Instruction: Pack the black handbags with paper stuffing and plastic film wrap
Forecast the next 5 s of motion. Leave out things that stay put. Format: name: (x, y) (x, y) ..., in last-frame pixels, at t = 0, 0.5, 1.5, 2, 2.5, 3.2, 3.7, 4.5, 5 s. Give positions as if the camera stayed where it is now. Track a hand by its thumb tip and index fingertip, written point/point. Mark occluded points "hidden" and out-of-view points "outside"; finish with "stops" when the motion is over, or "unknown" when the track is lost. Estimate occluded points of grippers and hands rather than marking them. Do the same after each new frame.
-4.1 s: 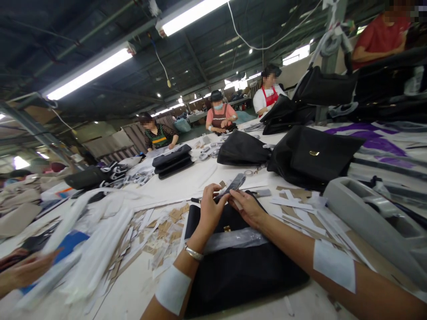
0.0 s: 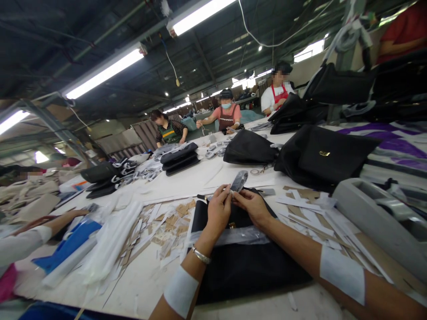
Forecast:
left hand: (232, 194)/(234, 185) (231, 194)/(231, 192) (231, 195)/(230, 188) (230, 198)/(225, 192) (233, 200)/(228, 194) (232, 200)/(227, 194) (231, 201)/(228, 196) stops
right hand: (234, 193)/(232, 192) (234, 192)/(233, 194) (235, 193)/(232, 189) (274, 197)/(267, 188) outside outside (253, 214)/(255, 218) (232, 203)/(232, 203) (238, 200)/(236, 199)

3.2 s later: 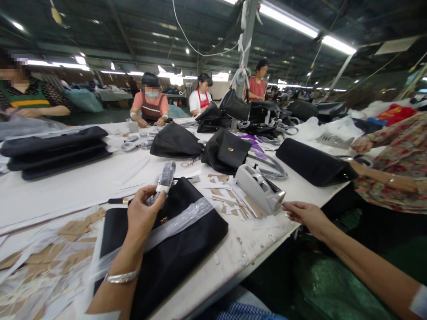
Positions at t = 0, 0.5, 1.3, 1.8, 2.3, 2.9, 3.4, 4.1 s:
coiled plastic-wrapped strap: (165, 178) (170, 178) (172, 180) (172, 180) (164, 174) (148, 176) stops
left hand: (164, 193)/(157, 188) (162, 194)/(158, 190) (162, 196)/(158, 191) (163, 196)/(160, 191) (149, 183)/(144, 174) (74, 215)/(84, 208) (93, 216)/(98, 214) (15, 188)/(21, 181)
right hand: (283, 205)/(283, 207) (188, 200)/(188, 204) (164, 196)/(164, 196) (170, 192)/(168, 191) (160, 164)/(160, 164) (149, 216)/(142, 219) (150, 216)/(143, 219) (125, 193)/(118, 194)

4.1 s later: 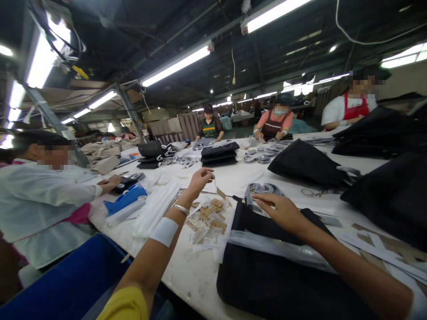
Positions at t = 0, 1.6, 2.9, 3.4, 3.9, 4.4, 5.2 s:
black handbag with plastic film: (280, 267) (280, 267) (280, 267) (280, 267) (280, 267) (280, 267) (290, 252)
small brown cardboard piece: (220, 192) hidden (242, 189) (258, 191) (241, 192) (228, 207) hidden
left hand: (213, 175)/(214, 172) (248, 205)/(248, 206) (242, 190)/(244, 186) (261, 197)/(262, 189) (241, 184)/(236, 182) (226, 207)/(226, 200) (282, 226)/(283, 225)
right hand: (258, 201)/(251, 198) (264, 200)/(262, 207) (262, 207)/(261, 196) (255, 197)/(259, 178) (263, 191)/(260, 190) (271, 181)/(270, 178) (310, 203)/(312, 223)

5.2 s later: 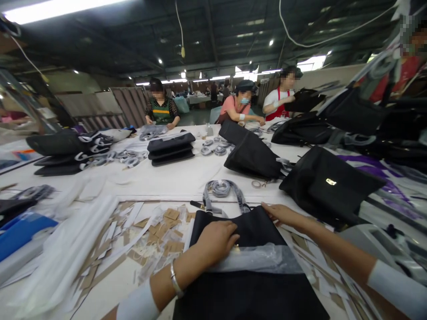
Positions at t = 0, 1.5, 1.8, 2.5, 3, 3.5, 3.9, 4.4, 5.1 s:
black handbag with plastic film: (246, 262) (236, 247) (237, 254) (237, 260) (240, 266) (240, 261) (240, 260) (250, 282) (249, 288)
clear plastic film strip: (248, 260) (248, 260) (248, 260) (248, 260) (248, 260) (248, 260) (248, 260) (248, 260) (241, 301)
left hand: (238, 237)/(239, 232) (245, 202)/(246, 198) (243, 221)/(241, 220) (245, 229)/(242, 221) (223, 211)/(228, 212) (230, 208)/(234, 207) (236, 203)/(237, 202) (244, 229)/(246, 228) (240, 262)/(237, 268)
right hand: (260, 202)/(261, 218) (247, 191)/(248, 205) (246, 203)/(248, 206) (249, 208)/(241, 208) (254, 214)/(244, 216) (226, 212)/(224, 211) (236, 215)/(231, 215) (243, 235)/(237, 237) (257, 290)/(248, 290)

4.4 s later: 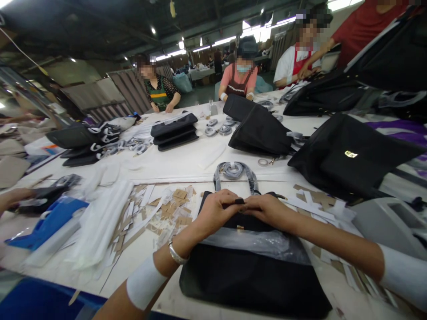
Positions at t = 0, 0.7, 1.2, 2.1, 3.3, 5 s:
black handbag with plastic film: (250, 251) (250, 264) (253, 266) (258, 286) (249, 266) (155, 120)
clear plastic film strip: (250, 242) (241, 263) (245, 262) (246, 255) (245, 246) hidden
left hand: (244, 206)/(247, 205) (240, 234)/(239, 239) (240, 242)/(245, 235) (227, 261)/(243, 254) (201, 236)/(192, 218) (160, 142)/(159, 139)
right hand: (245, 211)/(239, 213) (256, 257)/(249, 256) (260, 259)/(247, 251) (276, 267)/(256, 263) (288, 238)/(293, 216) (193, 144)/(191, 140)

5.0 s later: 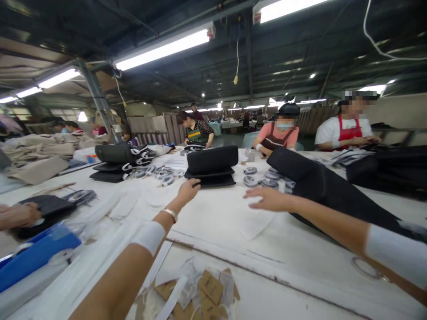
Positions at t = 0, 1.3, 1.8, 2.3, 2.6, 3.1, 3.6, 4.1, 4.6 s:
right hand: (251, 205)/(246, 196) outside unknown

